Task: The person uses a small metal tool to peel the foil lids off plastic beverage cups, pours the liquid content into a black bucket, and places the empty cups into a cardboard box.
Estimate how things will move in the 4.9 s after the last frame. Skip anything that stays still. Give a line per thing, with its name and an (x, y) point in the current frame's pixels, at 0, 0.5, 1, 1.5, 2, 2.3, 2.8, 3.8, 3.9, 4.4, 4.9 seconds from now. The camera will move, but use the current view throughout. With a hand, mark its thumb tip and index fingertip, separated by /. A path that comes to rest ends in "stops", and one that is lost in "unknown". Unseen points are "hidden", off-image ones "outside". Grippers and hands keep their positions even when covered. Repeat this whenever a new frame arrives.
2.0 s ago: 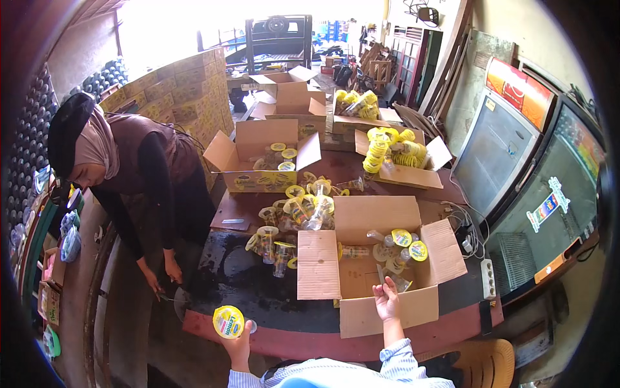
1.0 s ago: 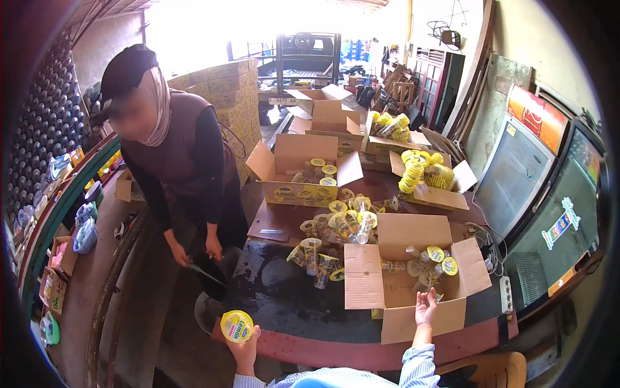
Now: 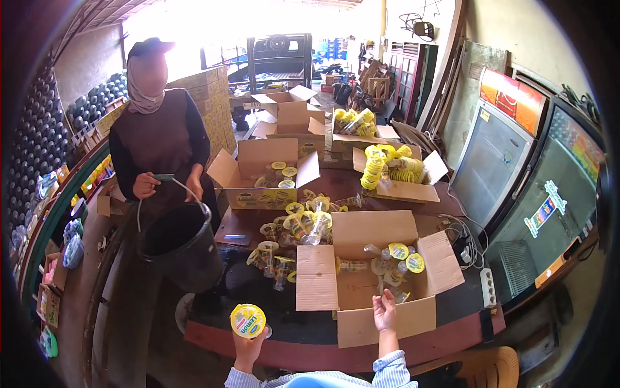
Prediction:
plastic cup with yellow lemon lid: (248, 321) (269, 328) (205, 286) (208, 248) (209, 249) (209, 251) (209, 250) (209, 250) (209, 250) (206, 249) (212, 248)
small flat metal blade: (381, 285) (371, 282) (337, 268) (273, 249) (205, 238) (202, 242) (203, 241) (207, 247) (206, 247) (212, 240) (210, 239)
left hand: (267, 326)/(247, 310) (292, 332)/(265, 317) (227, 292)/(197, 272) (220, 252)/(203, 241) (222, 251)/(204, 241) (222, 253)/(204, 244) (221, 252)/(205, 242) (220, 252)/(205, 243) (220, 253)/(205, 243) (218, 251)/(202, 241) (223, 256)/(204, 242)
right hand: (384, 295)/(387, 288) (375, 288)/(377, 283) (344, 276)/(345, 269) (282, 257)/(283, 247) (218, 244)/(208, 237) (216, 246)/(206, 240) (219, 249)/(208, 240) (222, 255)/(213, 248) (221, 254)/(212, 248) (224, 244)/(215, 236) (219, 241)/(217, 231)

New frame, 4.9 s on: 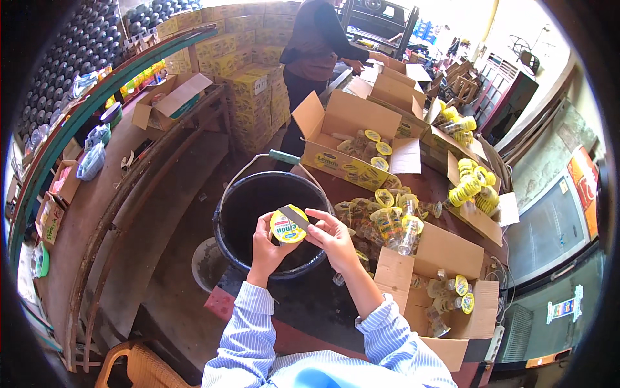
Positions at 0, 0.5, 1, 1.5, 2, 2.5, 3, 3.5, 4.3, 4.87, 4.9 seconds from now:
plastic cup with yellow lemon lid: (289, 225) (284, 228) (288, 228) (288, 228) (287, 227) (288, 228) (288, 228) (288, 228) (287, 224) (271, 218) (271, 219)
small flat metal blade: (295, 217) (290, 227) (289, 220) (289, 221) (288, 222) (289, 222) (288, 224) (289, 229) (430, 298) (433, 309) (433, 309)
left hand: (302, 240)/(279, 213) (302, 238)/(279, 209) (300, 237)/(252, 199) stops
right hand: (308, 225)/(306, 208) (304, 234)/(302, 216) (310, 235)/(301, 223) (307, 237)/(297, 224) (306, 237)/(295, 226) (307, 236)/(295, 227) (307, 233)/(296, 225) (310, 238)/(297, 229) (429, 306)/(434, 299) (434, 316)/(438, 310) (434, 316)/(438, 310)

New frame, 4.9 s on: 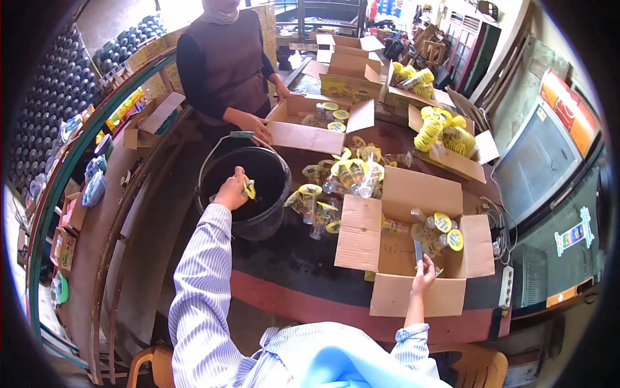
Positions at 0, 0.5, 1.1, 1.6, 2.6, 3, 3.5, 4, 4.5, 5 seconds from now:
plastic cup with yellow lemon lid: (242, 189) (224, 200) (216, 182) (196, 122) (225, 176) (235, 205) (233, 199) (236, 206) (234, 204) (233, 211)
left hand: (245, 190)/(241, 173) (234, 200)/(238, 175) (228, 181)/(234, 171) (210, 125)/(218, 110) (233, 181)/(225, 167) (238, 212)/(228, 183) (241, 208)/(221, 185) (242, 209)/(227, 196) (241, 212)/(225, 202) (240, 212)/(225, 203)

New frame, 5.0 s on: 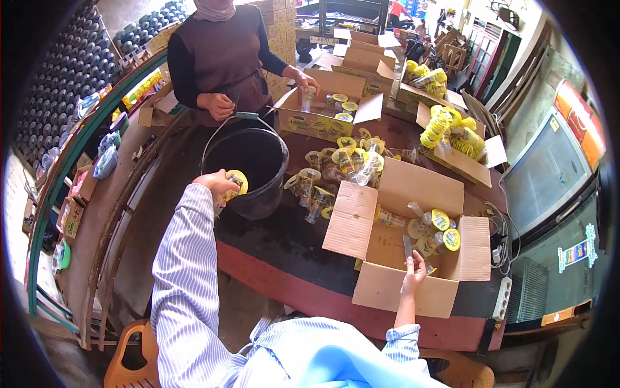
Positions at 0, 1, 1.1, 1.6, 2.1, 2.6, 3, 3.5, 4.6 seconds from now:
plastic cup with yellow lemon lid: (232, 185) (337, 154) (351, 149) (352, 157) stops
small flat metal blade: (408, 246) (415, 249) (415, 248) (416, 250) (417, 248) (462, 288) (465, 320) (462, 297) (336, 249)
plastic cup with yellow lemon lid: (428, 268) (428, 268) (428, 268) (428, 268) (428, 268) (428, 268) (423, 267) (438, 248) (251, 171)
left hand: (237, 186)/(225, 178) (349, 158)/(337, 145) (362, 151)/(350, 139) (361, 161)/(348, 143) (354, 149)/(335, 137) (407, 246)/(415, 238) (408, 272)/(429, 265) (433, 258)/(436, 233) (274, 180)/(252, 158)
right hand: (410, 255)/(413, 249) (417, 257)/(421, 251) (417, 257)/(421, 252) (417, 260)/(422, 255) (418, 257)/(421, 253) (459, 298)/(464, 293) (461, 330)/(467, 325) (461, 307)/(466, 302) (341, 258)/(344, 250)

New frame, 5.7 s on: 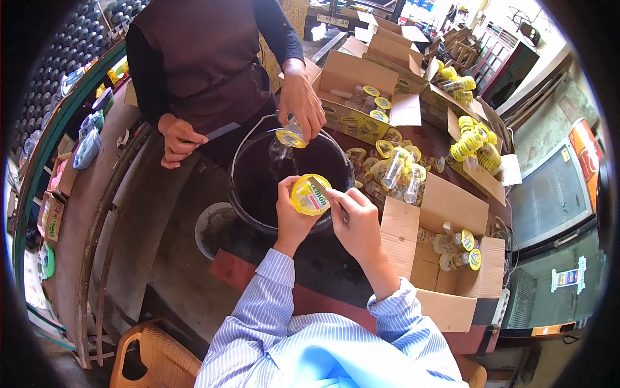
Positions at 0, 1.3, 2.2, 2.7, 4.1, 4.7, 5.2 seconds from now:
left hand: (328, 201)/(300, 176) (326, 201)/(297, 178) (328, 201)/(299, 178) (327, 201)/(299, 177) (328, 203)/(271, 165) stops
right hand: (334, 200)/(330, 188) (328, 204)/(319, 192) (329, 210)/(321, 198) (332, 211)/(325, 201) (336, 198)/(336, 180) (332, 206)/(323, 192) (331, 210)/(321, 194)

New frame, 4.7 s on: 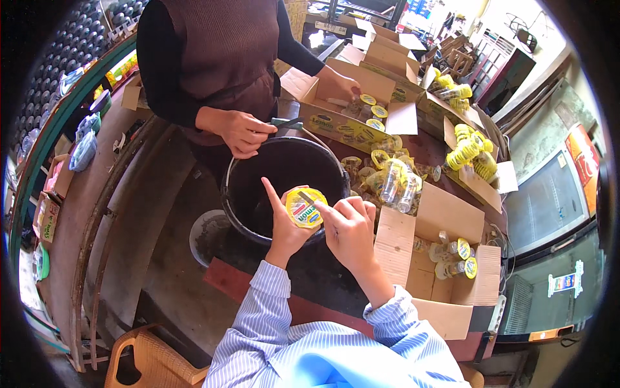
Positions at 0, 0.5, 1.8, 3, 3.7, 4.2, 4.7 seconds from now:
small flat metal blade: (308, 199) (305, 200) (305, 206) (433, 268) (433, 273) (432, 271) hidden
plastic cup with yellow lemon lid: (306, 208) (306, 208) (303, 207) (271, 193) (243, 174) (258, 183) (265, 175)
left hand: (326, 216)/(264, 176) (327, 216)/(263, 176) (322, 214)/(258, 177) (256, 171)/(256, 165) (228, 177)/(244, 164) (251, 179)/(267, 169) (262, 176)/(284, 170)
right hand: (327, 217)/(318, 203) (327, 221)/(316, 205) (324, 218)/(315, 210) (436, 275)/(440, 270) (434, 280)/(438, 275) (432, 279)/(436, 275) unknown

